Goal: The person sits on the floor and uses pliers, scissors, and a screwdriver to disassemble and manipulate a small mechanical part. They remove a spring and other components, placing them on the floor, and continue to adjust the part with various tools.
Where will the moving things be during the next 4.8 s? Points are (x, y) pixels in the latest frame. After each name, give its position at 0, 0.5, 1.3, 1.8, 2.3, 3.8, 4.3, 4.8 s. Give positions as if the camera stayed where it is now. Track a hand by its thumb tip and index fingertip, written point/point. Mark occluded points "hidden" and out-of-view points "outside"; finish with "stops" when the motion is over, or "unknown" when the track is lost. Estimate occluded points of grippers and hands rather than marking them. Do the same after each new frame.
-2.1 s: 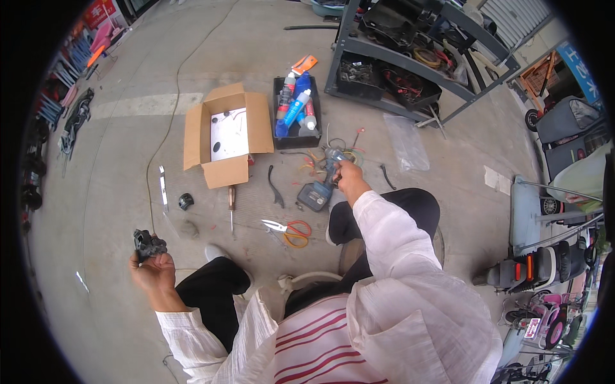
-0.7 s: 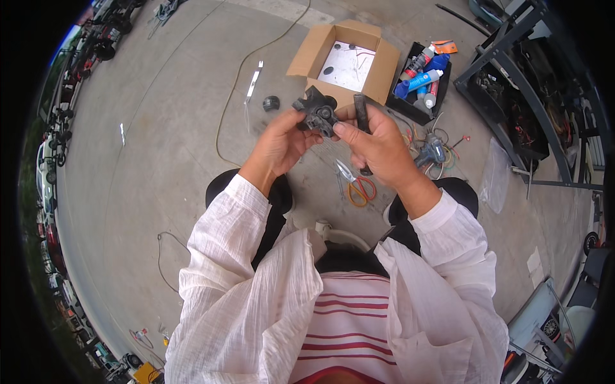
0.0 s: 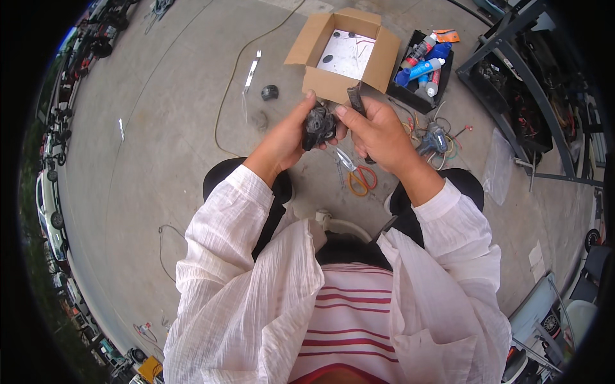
black brake master cylinder: (319, 126) (322, 131) (255, 86) (250, 75) (248, 52) (269, 70) (268, 72) (272, 86)
orange-handled scissors: (357, 175) (357, 175) (357, 175) (354, 175) (339, 91) (350, 105) (346, 109) (357, 108)
black socket wrench: (360, 117) (338, 127) (341, 176) (300, 160) stops
left hand: (307, 91)/(337, 113) (315, 102)/(321, 111) (241, 58)/(269, 75) (234, 53)/(265, 70) (245, 51)/(250, 40) (276, 72)/(276, 56) (269, 72)/(273, 58) (255, 71)/(280, 69)
right hand: (340, 111)/(341, 123) (337, 139)/(330, 121) (344, 183)/(346, 179) (356, 186)/(364, 179) (332, 116)/(350, 103) (338, 132)/(377, 129) (333, 138)/(370, 133) (350, 134)/(384, 130)

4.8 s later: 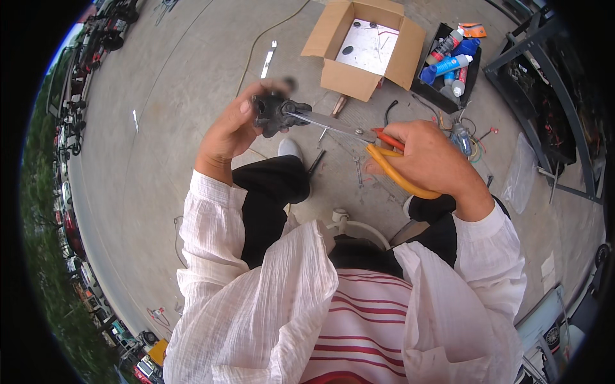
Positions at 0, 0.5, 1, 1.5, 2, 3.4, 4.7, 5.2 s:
black brake master cylinder: (279, 112) (282, 97) (287, 90) (302, 87) (298, 85) (287, 100) (290, 107) (299, 104)
orange-handled scissors: (372, 142) (390, 125) (386, 134) (388, 137) (383, 155) (366, 164) (366, 167) (357, 163)
left hand: (256, 101)/(288, 88) (257, 78)/(281, 83) (260, 65)/(295, 87) (288, 82)/(301, 78) (317, 109)/(296, 68) (272, 89)/(287, 84) (274, 90)/(294, 87) (279, 89)/(299, 84)
right hand: (363, 167)/(402, 157) (381, 142)/(392, 136) (396, 109)/(371, 165) (400, 114)/(375, 175) (406, 120)/(367, 197) (386, 126)/(361, 201) (381, 132)/(361, 199) (361, 143)/(356, 189)

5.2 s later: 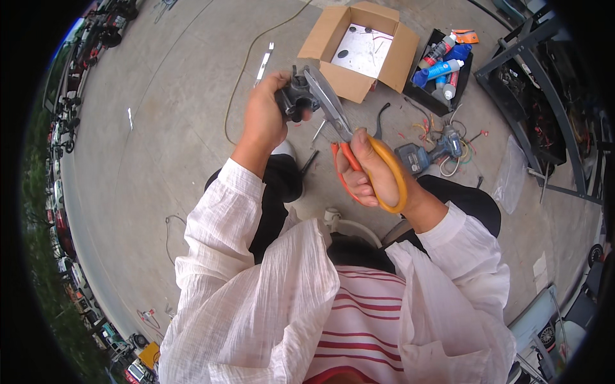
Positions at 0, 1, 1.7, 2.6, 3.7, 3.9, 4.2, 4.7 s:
black brake master cylinder: (297, 96) (284, 113) (285, 111) (293, 101) (260, 98) (247, 98) (271, 106) (343, 114)
orange-handled scissors: (354, 147) (366, 154) (360, 166) (356, 174) (368, 200) (372, 194) (355, 184) (355, 184)
left hand: (278, 80)/(298, 77) (266, 98)/(284, 87) (267, 101)/(286, 87) (268, 73)/(299, 83) (242, 70)/(277, 74) (230, 75)/(265, 75) (250, 72)/(290, 78) (332, 131)/(343, 105)
right hand: (358, 127)/(351, 173) (363, 142)/(371, 182) (360, 152)/(366, 192) (363, 155)/(357, 199) (376, 207)/(385, 196) (381, 214)/(387, 200) (357, 213)/(361, 192) (340, 144)/(354, 120)

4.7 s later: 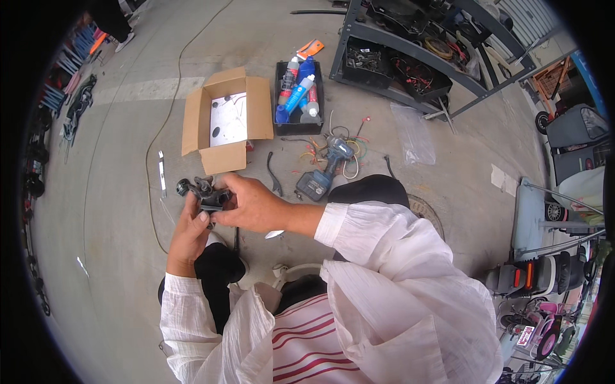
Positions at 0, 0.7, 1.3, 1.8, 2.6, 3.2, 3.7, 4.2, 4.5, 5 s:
black brake master cylinder: (209, 196) (185, 187) hidden hidden hidden hidden hidden hidden hidden hidden
clear plastic bottle with green cap: hidden hidden (484, 7) (484, 7) (484, 7) (481, 11) outside stops
left hand: (203, 214)/(210, 187) (173, 189)/(190, 188) unknown
right hand: (216, 220)/(219, 195) (278, 137)/(285, 119) (439, 165)/(435, 172) (505, 206)/(499, 216) (480, 6)/(479, 11) (472, 7)/(482, 21) (489, 2)/(505, 3) outside outside outside

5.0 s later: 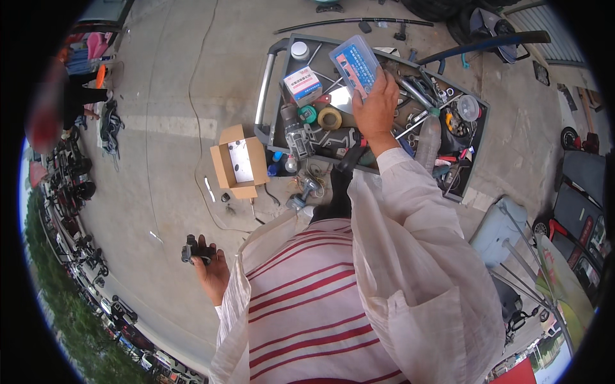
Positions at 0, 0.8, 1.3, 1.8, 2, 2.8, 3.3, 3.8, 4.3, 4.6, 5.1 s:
black brake master cylinder: (196, 252) (205, 263) (209, 255) (206, 239) (208, 236) (213, 238) stops
clear plastic bottle with green cap: (429, 140) (429, 140) (429, 140) (429, 140) (429, 140) (429, 140) (429, 140) (442, 165) (423, 169) stops
translucent plastic case with blue label: (358, 68) (365, 71) (365, 71) (364, 70) (328, 70) stops
grey and red cordless drill: (315, 139) (282, 213) (300, 141) (316, 137) stops
long green-handled screwdriver: (408, 127) (408, 127) (408, 127) (408, 127) (408, 127) (390, 143) (384, 126) (364, 127) stops
left hand: (193, 260)/(192, 240) (201, 270)/(201, 252) (201, 260)/(203, 243) (197, 245)/(200, 226) (200, 242)/(203, 223) (205, 243)/(210, 225) (202, 244)/(204, 225) (202, 239)/(206, 220) (202, 238)/(206, 220) (204, 239)/(207, 221) (206, 242)/(210, 224)
right hand: (358, 93)/(371, 71) (305, 211)/(291, 188) (323, 140)/(312, 121) (375, 92)/(396, 84) (323, 105)/(338, 83) (372, 145)/(378, 154) (370, 146)/(379, 144) (436, 156)/(463, 164) (441, 138)/(470, 134) (415, 95)/(432, 80) (398, 109)/(405, 113)

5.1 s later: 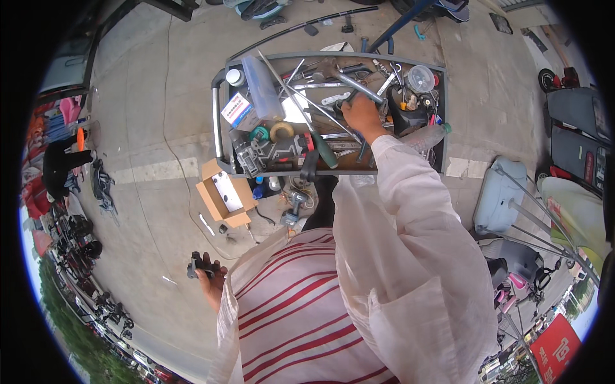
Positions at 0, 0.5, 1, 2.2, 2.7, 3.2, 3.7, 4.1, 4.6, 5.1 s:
black brake master cylinder: (201, 266) (206, 271) (209, 292) (241, 370) (241, 368) (238, 366) stops
black and yellow needle-nose pliers: (365, 146) (376, 135) (367, 129) (242, 370) (243, 380) (241, 383) outside outside outside outside
left hand: (194, 272)/(197, 256) (201, 276)/(204, 262) (212, 291)/(210, 282) (254, 370)/(234, 368) (251, 366)/(233, 367) (245, 361)/(228, 365) (240, 358)/(226, 368) stops
right hand: (345, 103)/(356, 105) (368, 90)/(367, 95) (358, 105)/(353, 104) (256, 372)/(243, 373) (250, 383)/outside outside outside outside outside outside

